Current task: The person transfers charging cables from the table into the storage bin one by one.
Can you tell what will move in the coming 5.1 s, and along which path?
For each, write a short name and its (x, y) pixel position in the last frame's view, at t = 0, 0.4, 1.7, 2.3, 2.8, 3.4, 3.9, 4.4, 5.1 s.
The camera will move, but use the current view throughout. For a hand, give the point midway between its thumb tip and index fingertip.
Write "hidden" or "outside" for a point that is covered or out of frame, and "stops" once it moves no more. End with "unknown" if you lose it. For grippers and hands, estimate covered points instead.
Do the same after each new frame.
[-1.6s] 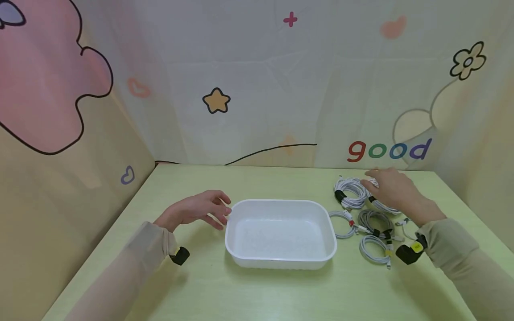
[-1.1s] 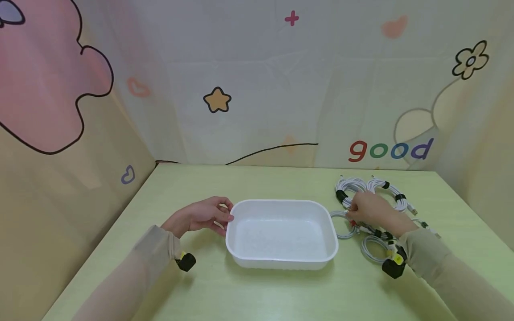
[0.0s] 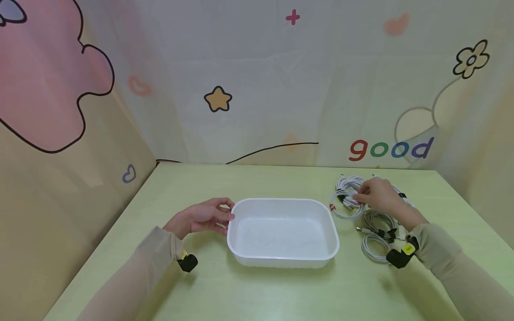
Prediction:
white cable coil with red ties: (347, 205) (338, 198) (281, 211) (261, 228) stops
gray cable coil with black ties: (379, 222) (379, 222) (379, 222) (379, 222) (379, 222) (379, 222) (381, 221) (384, 219) (377, 208)
right hand: (351, 196) (343, 191) (289, 199) (278, 206) (330, 189) (384, 211) (381, 212) (382, 209) (376, 202)

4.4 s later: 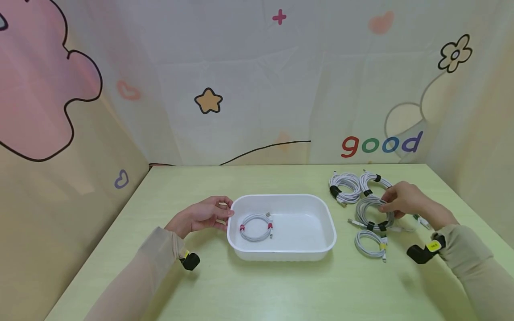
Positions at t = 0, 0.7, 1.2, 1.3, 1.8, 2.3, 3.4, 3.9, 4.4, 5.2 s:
gray cable coil with black ties: (374, 214) (367, 203) (353, 197) (350, 195) (330, 194) (310, 200) (290, 223) stops
right hand: (374, 205) (367, 197) (355, 191) (351, 191) (334, 188) (315, 192) (298, 203) (335, 201) (358, 227) (364, 224)

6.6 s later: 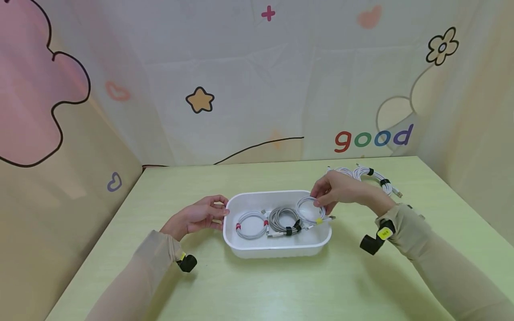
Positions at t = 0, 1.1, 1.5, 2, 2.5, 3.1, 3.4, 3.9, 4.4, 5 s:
white cable coil with yellow tie: (311, 210) (301, 232) stops
short thin white cable loop: (402, 212) (402, 212) (402, 212) (402, 212) (394, 214) (378, 206) (370, 203) (351, 200) (325, 199) (294, 206)
right hand: (312, 201) (321, 190) (367, 188) unknown

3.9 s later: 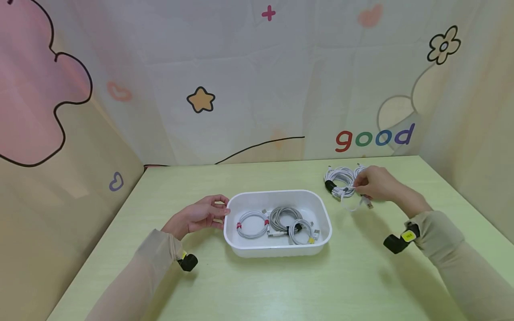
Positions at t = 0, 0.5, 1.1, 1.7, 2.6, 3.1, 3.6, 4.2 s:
short thin white cable loop: (351, 200) (325, 198) (295, 206) (286, 216) stops
large white coil with three black straps: (373, 182) (373, 182) (373, 182) (373, 182) (374, 184) (381, 189) stops
right hand: (349, 188) (325, 189) (298, 194) (357, 175) (383, 193) (393, 190) stops

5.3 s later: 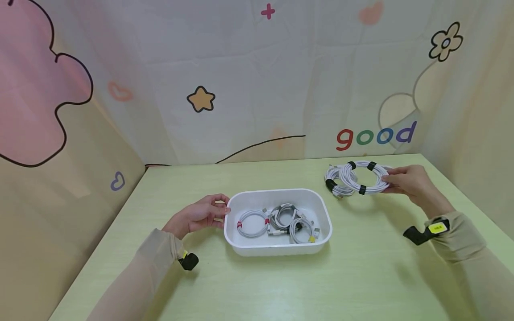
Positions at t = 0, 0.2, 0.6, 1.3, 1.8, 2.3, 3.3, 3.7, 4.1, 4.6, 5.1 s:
large white coil with three black straps: (365, 177) (360, 177) (346, 177) (320, 182) (295, 193) (275, 205) (261, 226) stops
right hand: (376, 174) (372, 174) (358, 173) (332, 174) (309, 182) (291, 192) (295, 188) (346, 181) (350, 185) (356, 188) (356, 182)

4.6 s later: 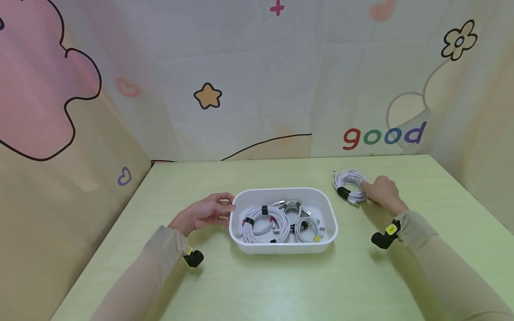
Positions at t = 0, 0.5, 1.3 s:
right hand: (363, 189) (362, 182) (357, 175)

